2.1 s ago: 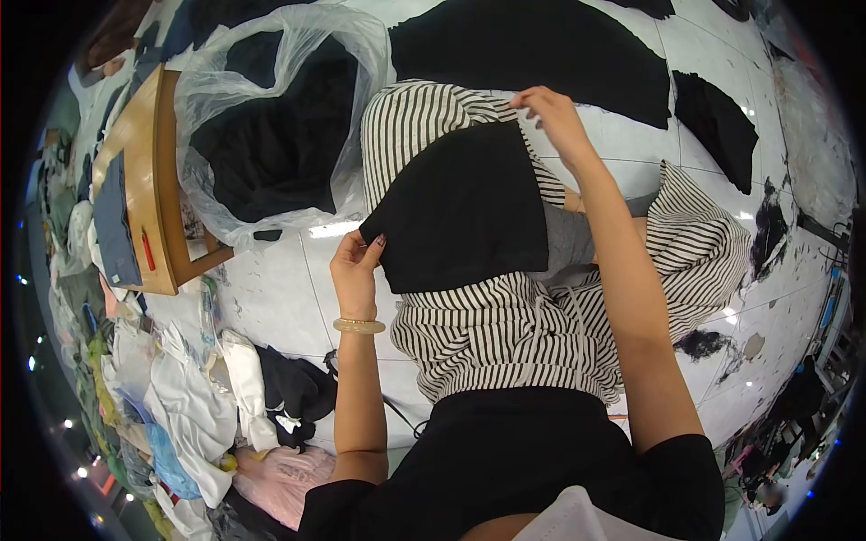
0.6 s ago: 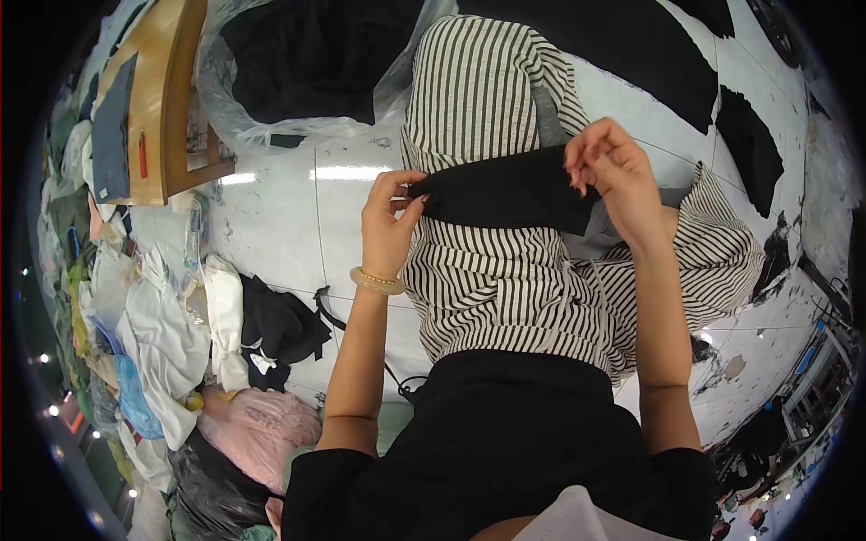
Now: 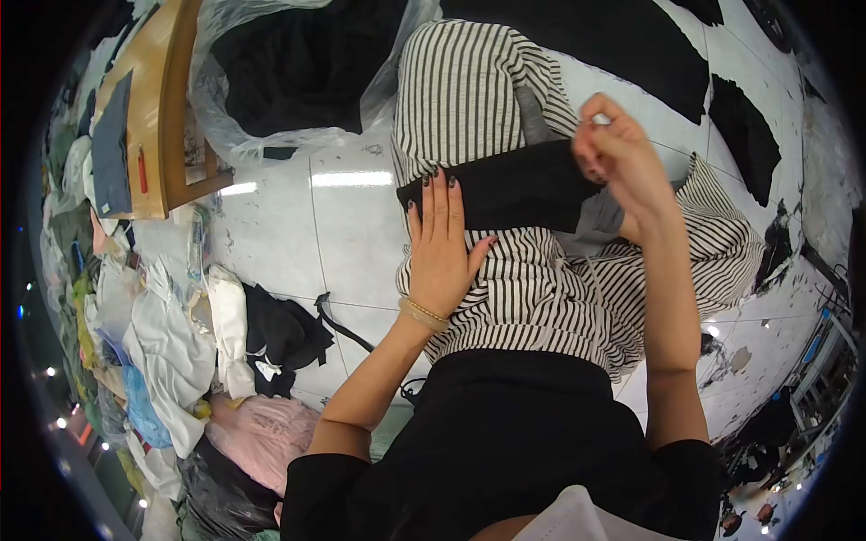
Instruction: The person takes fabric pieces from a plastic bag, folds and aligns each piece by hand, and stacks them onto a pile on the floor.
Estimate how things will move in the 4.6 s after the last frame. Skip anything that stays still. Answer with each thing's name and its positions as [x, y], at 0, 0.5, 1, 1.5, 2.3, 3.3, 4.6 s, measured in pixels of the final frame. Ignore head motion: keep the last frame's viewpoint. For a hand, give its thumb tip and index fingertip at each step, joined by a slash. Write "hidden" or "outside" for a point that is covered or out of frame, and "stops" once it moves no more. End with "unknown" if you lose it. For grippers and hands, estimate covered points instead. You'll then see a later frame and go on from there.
left hand: [489, 237]/[453, 181] [489, 236]/[492, 190] [486, 234]/[444, 179] unknown
right hand: [585, 133]/[584, 126] [788, 238]/[785, 236] [517, 209]/[508, 202] [588, 173]/[569, 180] [637, 136]/[637, 147] [607, 174]/[614, 170] [590, 187]/[596, 179]

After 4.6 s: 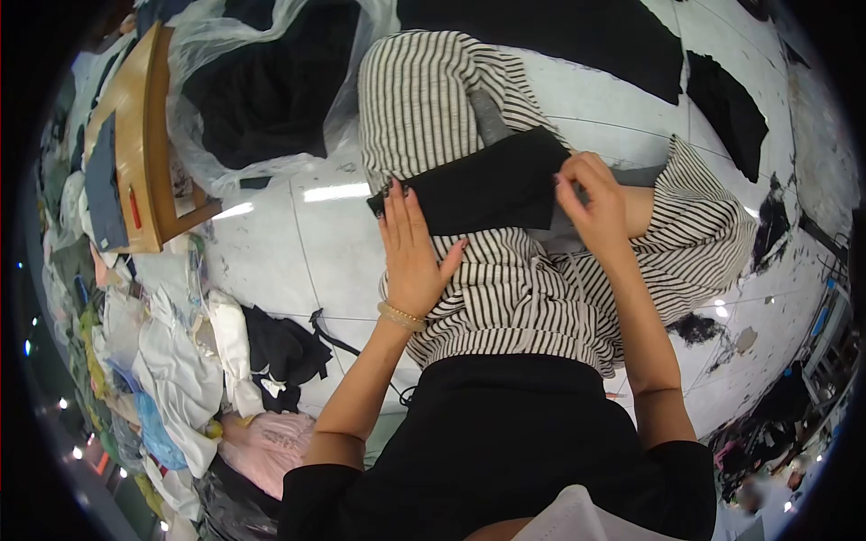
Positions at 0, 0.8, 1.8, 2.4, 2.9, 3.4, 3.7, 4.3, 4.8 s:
black fabric piece: [476, 185] [473, 185] [454, 198] [455, 198] [457, 197] [474, 193] [476, 188] [463, 151] [716, 108]
right hand: [559, 184]/[563, 176] [480, 198]/[479, 195] [484, 181]/[490, 190] [483, 179]/[488, 189] [482, 181]/[487, 187] [598, 131]/[591, 132] [564, 140]/[554, 145] [544, 170]/[562, 174] [750, 148]/[744, 116]

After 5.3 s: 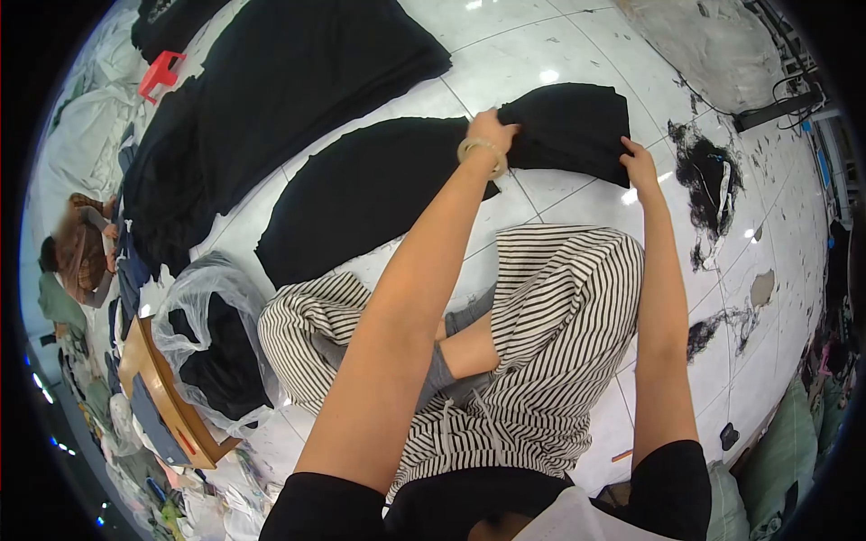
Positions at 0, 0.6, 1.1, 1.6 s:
black fabric piece: hidden hidden [227, 361] [258, 433]
left hand: [514, 126]/[497, 118] [533, 158]/[534, 132] [243, 355]/[232, 359] [210, 421]/[214, 411]
right hand: [623, 156]/[622, 135] [583, 143]/[580, 123] [537, 179]/[524, 159] [328, 382]/[307, 344]

